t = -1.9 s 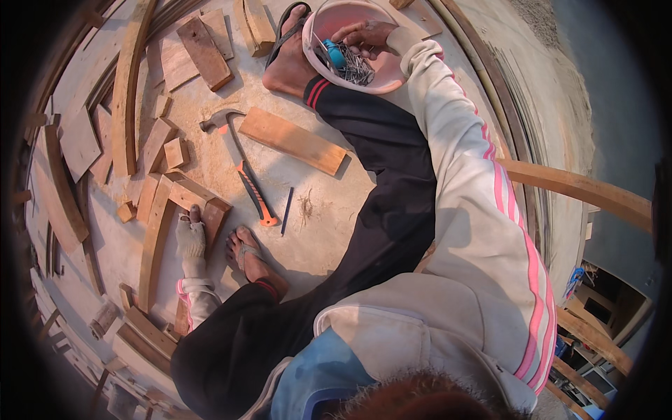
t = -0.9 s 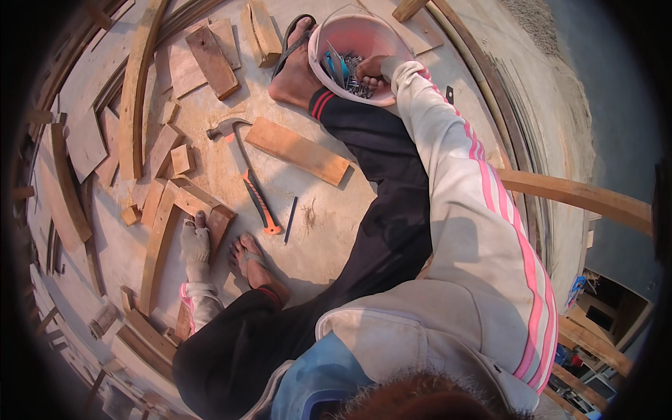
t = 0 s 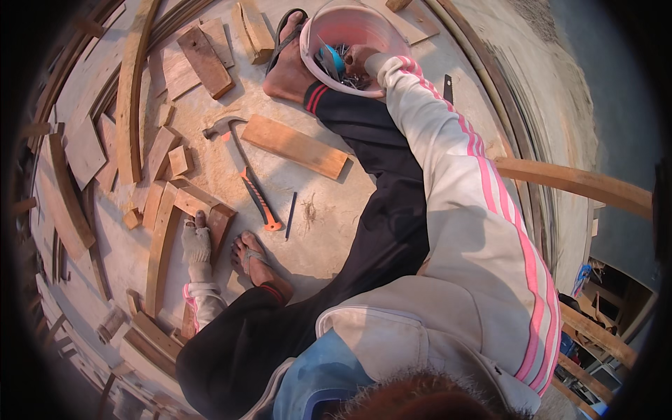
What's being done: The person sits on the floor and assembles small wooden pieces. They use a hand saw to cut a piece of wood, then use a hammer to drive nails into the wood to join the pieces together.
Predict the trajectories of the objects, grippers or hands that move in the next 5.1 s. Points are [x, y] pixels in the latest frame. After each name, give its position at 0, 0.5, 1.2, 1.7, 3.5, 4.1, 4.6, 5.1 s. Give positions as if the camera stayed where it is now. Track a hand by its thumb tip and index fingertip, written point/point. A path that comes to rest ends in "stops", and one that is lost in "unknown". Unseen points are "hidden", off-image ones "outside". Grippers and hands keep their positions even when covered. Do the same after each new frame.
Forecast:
claw hammer with orange and black handle: [246, 172] [246, 172] [246, 172] [246, 172] [234, 182] [217, 180] [264, 208] [235, 232]
wooden frame with plywood panel: [184, 244] [183, 252] [174, 280] [187, 252] [182, 249] [178, 277] [177, 285] [177, 288]
metal nail: hidden [363, 49] [237, 232] [141, 216] [143, 252] [146, 253] [170, 228] [173, 221]
left hand: [199, 214]/[200, 226] [201, 213]/[202, 223] [255, 232]/[262, 224] [259, 228]/[251, 223] [153, 261]/[152, 260] [160, 256]/[159, 245] [178, 213]/[180, 205] [184, 209]/[181, 201]
right hand: [347, 71]/[352, 71] [362, 35]/[362, 40] [238, 225]/[239, 224] [262, 205]/[267, 198] [237, 203]/[238, 195] [240, 212]/[236, 193] [284, 233]/[279, 219] [269, 247]/[260, 223]

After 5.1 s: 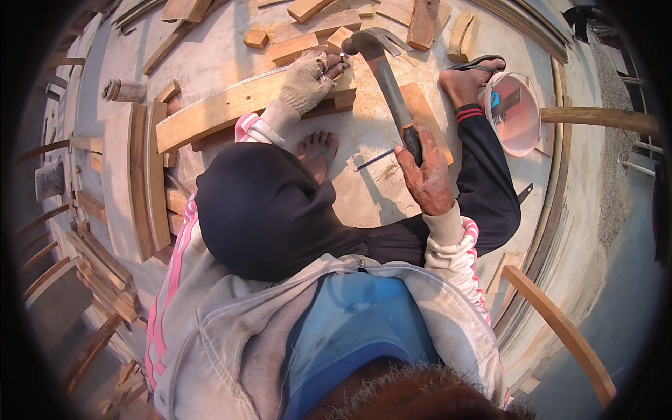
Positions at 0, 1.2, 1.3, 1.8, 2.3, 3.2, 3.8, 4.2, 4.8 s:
claw hammer with orange and black handle: [401, 113] [416, 122] [422, 129] [524, 128] [418, 117] [567, 226] [548, 270] [612, 295] [418, 115]
wooden frame with plywood panel: [255, 106] [249, 109] [254, 108] [250, 105] [250, 103] [247, 105] [251, 103] [245, 105] [272, 97]
left hand: [344, 69]/[344, 63] [349, 82]/[346, 53] [337, 88]/[329, 46] [327, 98]/[310, 65] [327, 96]/[314, 61] [331, 95]/[319, 60] [330, 92]/[317, 57] [327, 96]/[311, 65] [334, 102]/[321, 54]
right hand: [400, 148]/[407, 130] [415, 153]/[424, 143] [415, 157]/[422, 149] [488, 150]/[497, 122] [420, 143]/[429, 130] [525, 178]/[523, 162] [584, 290]/[643, 241] [519, 180]/[524, 154] [405, 123]/[410, 125]

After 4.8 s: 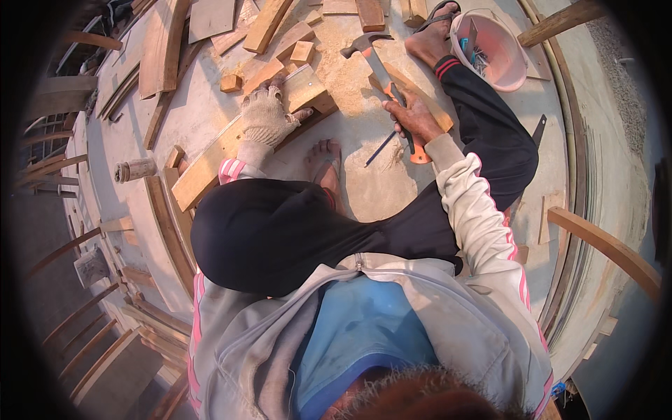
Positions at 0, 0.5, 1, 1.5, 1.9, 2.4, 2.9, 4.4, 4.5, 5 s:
claw hammer with orange and black handle: [390, 90] [379, 101] [379, 89] [380, 82] stops
wooden frame with plywood panel: [252, 131] [247, 143] [247, 125] [241, 125] [246, 126] [254, 157] [260, 152] stops
left hand: [308, 113]/[277, 74] [309, 111]/[284, 70] [300, 87]/[278, 54] [293, 93]/[279, 62] [287, 140]/[277, 113] [246, 167]/[242, 136] [267, 112]/[263, 113] [301, 128]/[280, 84] [305, 126]/[287, 82] [303, 120]/[291, 83]
right hand: [383, 103]/[390, 103] [372, 113]/[377, 115] [380, 100]/[386, 93] [295, 99]/[311, 74] [292, 95]/[314, 82] [291, 89]/[316, 114] [310, 89]/[323, 97] [465, 66]/[462, 59] [465, 66]/[460, 60] [478, 60]/[478, 56]

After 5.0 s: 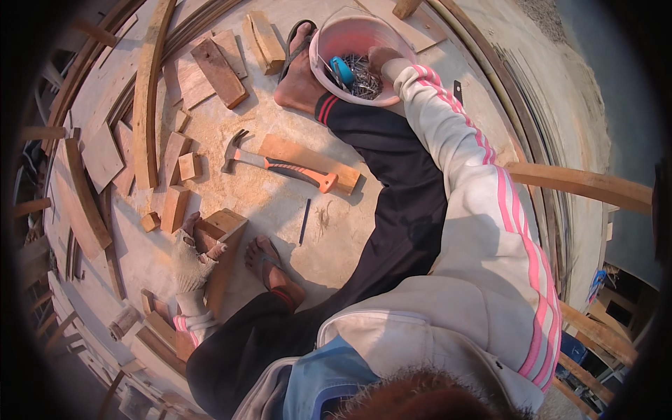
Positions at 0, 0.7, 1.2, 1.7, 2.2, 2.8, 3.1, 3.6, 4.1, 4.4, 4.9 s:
claw hammer with orange and black handle: [275, 164] [275, 164] [275, 164] [275, 164] [275, 164] [275, 164] [269, 175] [286, 190] [288, 166] [291, 171] [292, 190]
metal nail: hidden hidden [377, 49] [327, 124] [291, 176] [210, 227] [206, 197] [207, 190] [162, 193] [163, 206] [188, 204]
left hand: [224, 248]/[195, 216] [228, 248]/[194, 216] [229, 245]/[191, 209] [217, 290]/[178, 259] [209, 264]/[177, 231] [211, 238]/[207, 225] [205, 208]/[200, 195] [204, 200]/[204, 192] [173, 209]/[177, 193] [168, 221]/[179, 201] [194, 214]/[191, 202]
right hand: [365, 61]/[363, 56] [360, 54]/[355, 56] [388, 52]/[393, 55] [332, 142]/[341, 142] [300, 180]/[297, 172] [272, 187]/[278, 166] [288, 200]/[291, 188] [300, 222]/[298, 199] [306, 208]/[301, 184] [293, 209]/[295, 201] [296, 218]/[304, 214]

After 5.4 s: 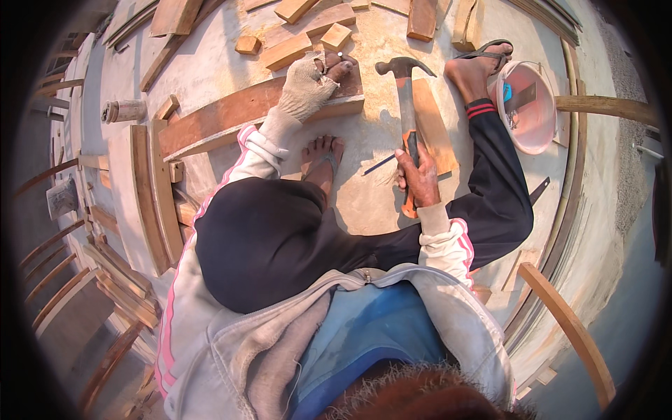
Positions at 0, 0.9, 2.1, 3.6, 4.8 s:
claw hammer with orange and black handle: [408, 128] [426, 115] [431, 139] [389, 134] [365, 185]
wooden frame with plywood panel: [260, 110] [259, 112] [275, 103] [266, 107] [266, 107]
metal nail: [336, 61] [348, 68] [363, 71] stops
left hand: [346, 68]/[346, 63] [357, 76]/[352, 62] [340, 112]/[322, 71] [330, 105]/[322, 65] [333, 108]/[324, 72]
right hand: [396, 151]/[402, 156] [429, 160]/[439, 142] [421, 171]/[430, 149] [408, 152]/[415, 140] [423, 172]/[438, 144]

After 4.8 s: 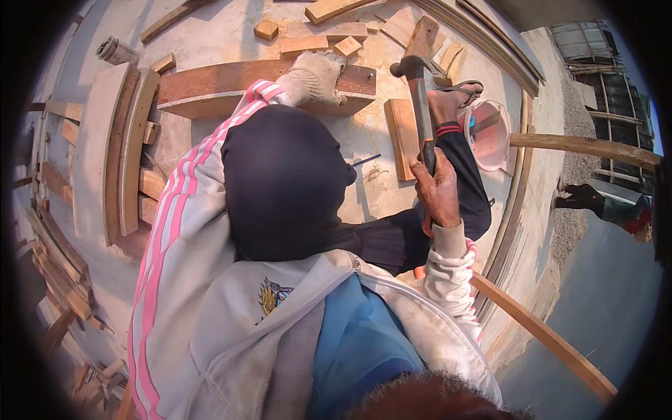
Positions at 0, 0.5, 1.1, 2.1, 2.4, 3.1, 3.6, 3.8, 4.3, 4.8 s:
claw hammer with orange and black handle: [424, 131] [388, 141] [442, 142] [448, 280] [442, 273] stops
wooden frame with plywood panel: [266, 87] [267, 85] [261, 83] outside [264, 11] [254, 84] [259, 107] [257, 111] [278, 89] [280, 85]
left hand: [338, 100]/[338, 69] [339, 94]/[341, 63] [339, 94]/[336, 62] outside [332, 122]/[326, 106] [320, 140]/[311, 140] [263, 133]/[264, 135] [240, 131]/[251, 132] [273, 121]/[282, 128] [304, 46]/[275, 39]
right hand: [427, 152]/[438, 135] [426, 146]/[429, 149] [423, 170]/[425, 168] [421, 280]/[424, 285] [447, 279]/[452, 281] [381, 161]/[393, 154] [399, 158]/[423, 144] [371, 130]/[378, 128] [355, 103]/[364, 100] [362, 128]/[369, 120]

